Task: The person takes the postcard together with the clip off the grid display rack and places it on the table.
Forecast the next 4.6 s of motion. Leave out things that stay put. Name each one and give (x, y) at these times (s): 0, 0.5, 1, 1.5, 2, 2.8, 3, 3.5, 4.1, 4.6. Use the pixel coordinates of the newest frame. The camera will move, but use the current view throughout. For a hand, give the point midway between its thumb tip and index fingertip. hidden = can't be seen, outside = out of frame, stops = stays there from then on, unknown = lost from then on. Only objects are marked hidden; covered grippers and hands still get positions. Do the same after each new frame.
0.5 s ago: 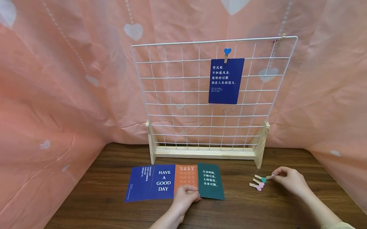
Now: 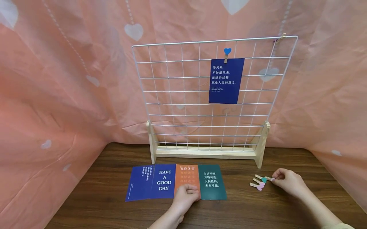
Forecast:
left hand: (203, 193) (202, 190) (203, 182) (206, 174) (206, 162) (210, 138) (211, 133) (211, 118) (212, 107) unknown
right hand: (276, 180) (276, 182) (276, 185) (273, 177) (266, 164) (250, 148) (247, 141) (242, 121) (238, 95) unknown

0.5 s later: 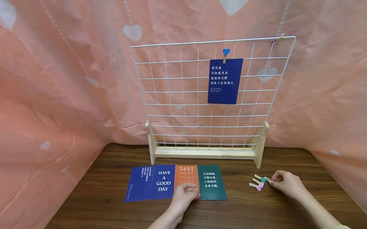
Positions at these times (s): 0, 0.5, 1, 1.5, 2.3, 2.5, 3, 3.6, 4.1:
left hand: (201, 190) (202, 182) (205, 174) (206, 162) (209, 139) (210, 133) (210, 118) (211, 107) unknown
right hand: (275, 182) (275, 184) (272, 177) (265, 164) (249, 148) (246, 141) (241, 121) (236, 95) unknown

